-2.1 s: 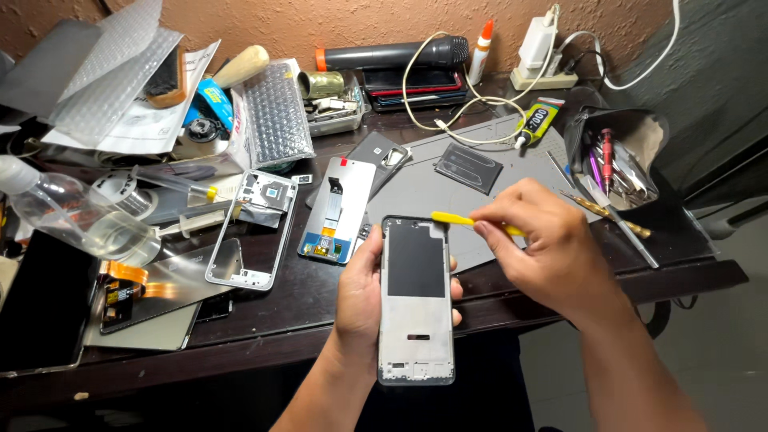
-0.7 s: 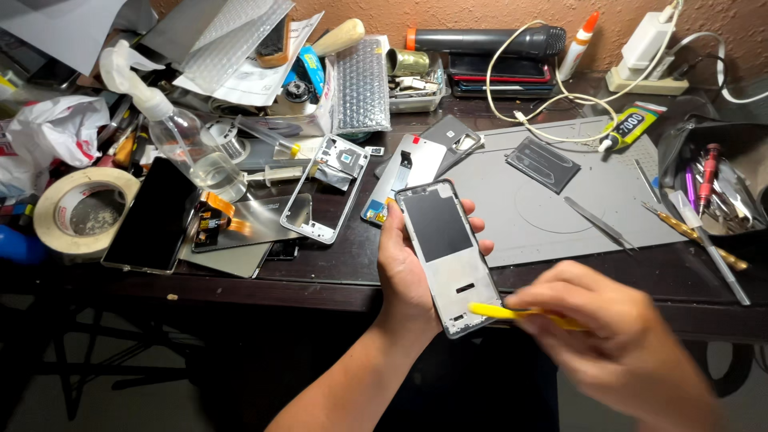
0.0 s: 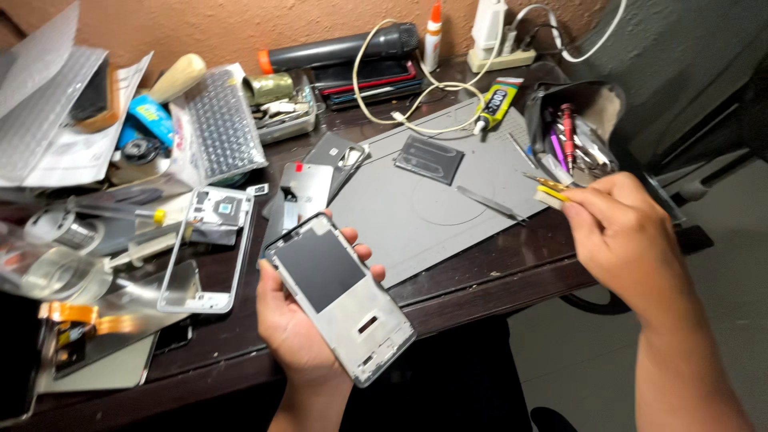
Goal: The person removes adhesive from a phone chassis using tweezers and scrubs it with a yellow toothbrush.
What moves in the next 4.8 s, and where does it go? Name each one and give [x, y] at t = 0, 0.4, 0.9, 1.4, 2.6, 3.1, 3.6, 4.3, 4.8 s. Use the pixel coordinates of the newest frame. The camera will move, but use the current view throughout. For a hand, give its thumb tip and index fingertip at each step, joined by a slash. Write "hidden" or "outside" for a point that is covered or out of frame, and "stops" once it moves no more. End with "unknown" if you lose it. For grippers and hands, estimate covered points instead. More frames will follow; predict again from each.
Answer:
silver and black phone chassis: [338, 298] [342, 301] [349, 305] [348, 298] [411, 232] [409, 242] [416, 240] stops
yellow toothbrush: [571, 202] [561, 183] [550, 197] stops
left hand: [263, 263]/[327, 218] [270, 268]/[332, 226] [272, 268]/[335, 225] [274, 264]/[343, 237] unknown
right hand: [574, 206]/[566, 194] [566, 179]/[560, 167] [533, 184]/[541, 193] [385, 350]/[372, 275] [423, 280]/[435, 219] [423, 287]/[438, 226] [426, 283]/[442, 224] [408, 283]/[443, 217] [404, 287]/[435, 231]

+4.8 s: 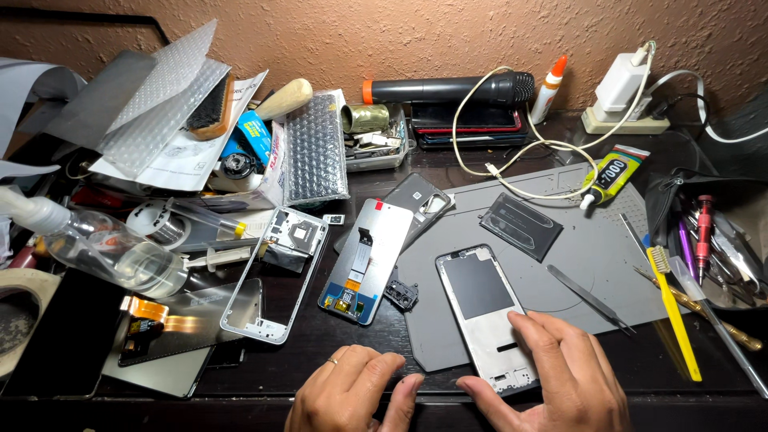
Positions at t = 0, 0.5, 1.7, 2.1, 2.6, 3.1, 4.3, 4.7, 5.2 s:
silver and black phone chassis: [487, 316] [486, 316] [496, 385] [484, 381] [486, 397] [477, 392] [471, 380] stops
metal tweezers: [589, 299] [589, 299] [589, 299] [589, 299] [582, 295] [557, 259] [529, 280] [519, 287] [516, 271]
left hand: [415, 371]/[400, 362] [415, 372]/[400, 363] [469, 429]/[486, 385] [483, 425]/[468, 406] outside/[486, 411] outside/[496, 389] outside/[492, 377] outside/[490, 381] outside/[493, 381]
right hand: [465, 369]/[514, 316] [466, 367]/[513, 319] outside/[535, 396] outside/[505, 409] [596, 317]/[590, 288] [538, 276]/[539, 263] [499, 292]/[524, 279] [489, 297]/[504, 287] [488, 288]/[506, 271]

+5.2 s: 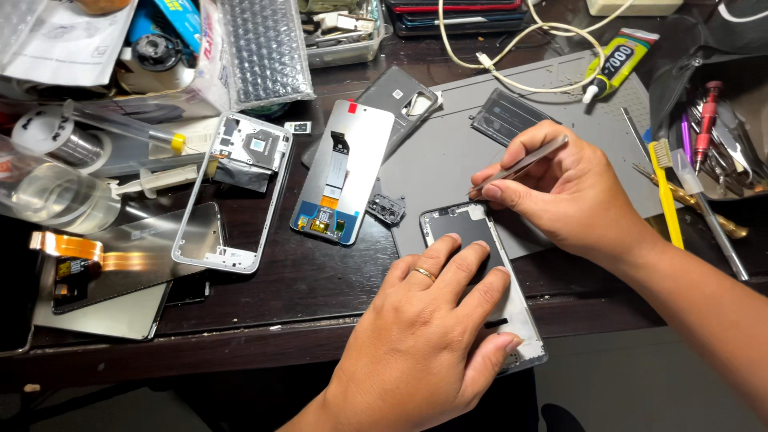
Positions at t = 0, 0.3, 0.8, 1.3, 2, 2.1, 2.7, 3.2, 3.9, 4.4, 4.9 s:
metal tweezers: [518, 167] [513, 166] [504, 161] [501, 162] [510, 160] [517, 158] [508, 176] [513, 175] [513, 184] [524, 189] [522, 192]
right hand: [489, 187]/[511, 165] [484, 186]/[506, 165] [478, 188]/[500, 163] [475, 191]/[497, 166] [480, 186]/[500, 168] [484, 182]/[503, 168] [471, 195]/[484, 187] [477, 193]/[489, 187] [486, 200]/[504, 196] [493, 208]/[510, 203] [496, 220]/[514, 214]

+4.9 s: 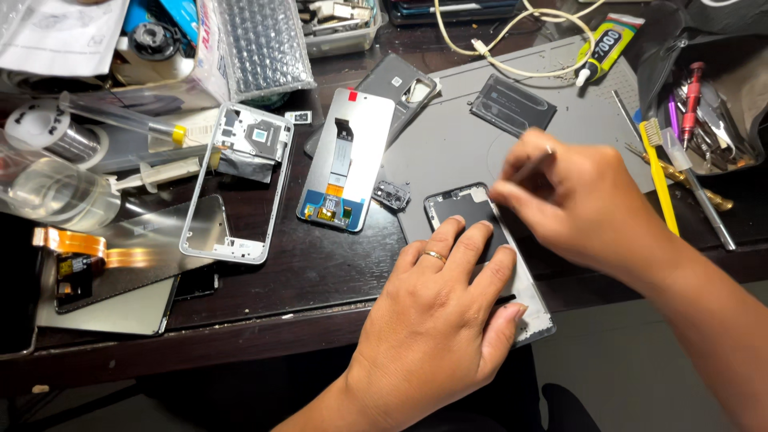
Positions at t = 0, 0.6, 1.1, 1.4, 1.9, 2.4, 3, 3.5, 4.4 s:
silver and black phone chassis: [487, 263] [492, 262] [496, 260] [496, 259] [507, 261] [486, 257] [506, 263] [489, 260] [498, 264]
yellow toothbrush: [660, 181] [660, 181] [660, 181] [660, 181] [667, 146] [654, 159] [604, 265] [597, 239] [558, 245]
metal tweezers: [526, 169] [538, 194] [553, 242] [592, 268] [535, 176] stops
left hand: [522, 309]/[509, 253] [525, 307]/[515, 248] [528, 306]/[505, 252] [527, 307]/[504, 254] [528, 310]/[515, 247] [507, 305]/[493, 240] [562, 355]/[510, 262] [550, 355]/[497, 264] [556, 351]/[503, 263]
right hand: [500, 199]/[518, 191] [514, 228]/[528, 219] [534, 272]/[559, 260] [567, 294]/[576, 292] [659, 157]/[659, 155] [654, 176]/[674, 168] [602, 257]/[598, 259] [583, 268]/[584, 273] [551, 226]/[554, 236]

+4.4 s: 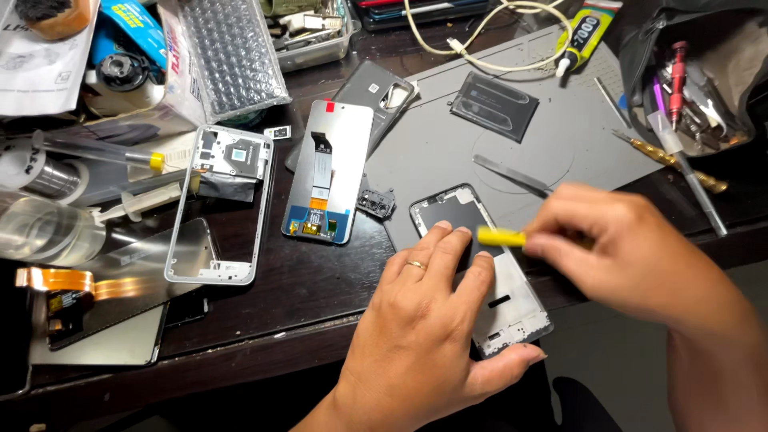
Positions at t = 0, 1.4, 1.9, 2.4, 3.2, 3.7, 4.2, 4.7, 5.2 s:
silver and black phone chassis: [480, 269] [477, 268] [475, 266] [479, 265] [487, 243] [488, 265] [469, 277] [467, 281] [528, 269]
yellow toothbrush: [546, 241] [518, 204] [530, 178] [570, 202] [619, 220] [581, 216] [566, 179] [575, 173] [643, 159]
left hand: [543, 355]/[485, 267] [538, 355]/[481, 267] [538, 353]/[481, 266] [542, 351]/[487, 258] [483, 252]/[488, 253] [543, 356]/[496, 324] [559, 367]/[467, 267] [489, 322]/[444, 252] [494, 324]/[521, 237]
right hand: [535, 224]/[540, 233] [513, 194]/[510, 200] [514, 184]/[514, 188] [554, 209]/[551, 212] [606, 228]/[601, 211] [571, 231]/[562, 232] [543, 188]/[545, 168] [552, 182]/[553, 166] [618, 167]/[620, 154]

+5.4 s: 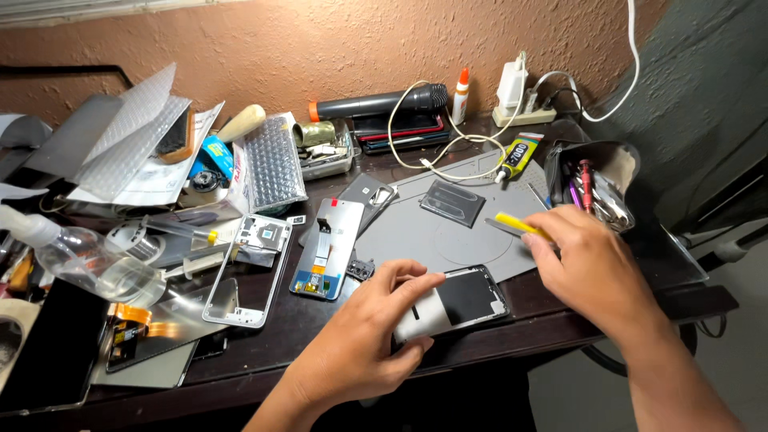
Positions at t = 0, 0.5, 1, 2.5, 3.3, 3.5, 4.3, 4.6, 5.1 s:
silver and black phone chassis: [444, 304] [427, 294] [416, 297] [417, 297] [419, 296] [422, 297] [425, 295] stops
yellow toothbrush: [538, 234] [467, 270] [454, 283] [440, 271] [468, 250] [475, 254] [493, 245] [494, 251] [515, 248]
left hand: [422, 346]/[444, 279] [405, 337]/[417, 309] [439, 381]/[415, 312] [439, 390]/[417, 317] [458, 369]/[416, 295] [460, 373]/[418, 295] [461, 372]/[418, 296] [462, 372]/[419, 296] [487, 357]/[428, 300]
right hand: [530, 242]/[524, 230] [474, 278]/[453, 271] [451, 289]/[438, 281] [438, 276]/[431, 280] [462, 265]/[451, 262] [469, 262]/[462, 264] [486, 254]/[478, 250] [491, 257]/[479, 258] [511, 252]/[500, 253]

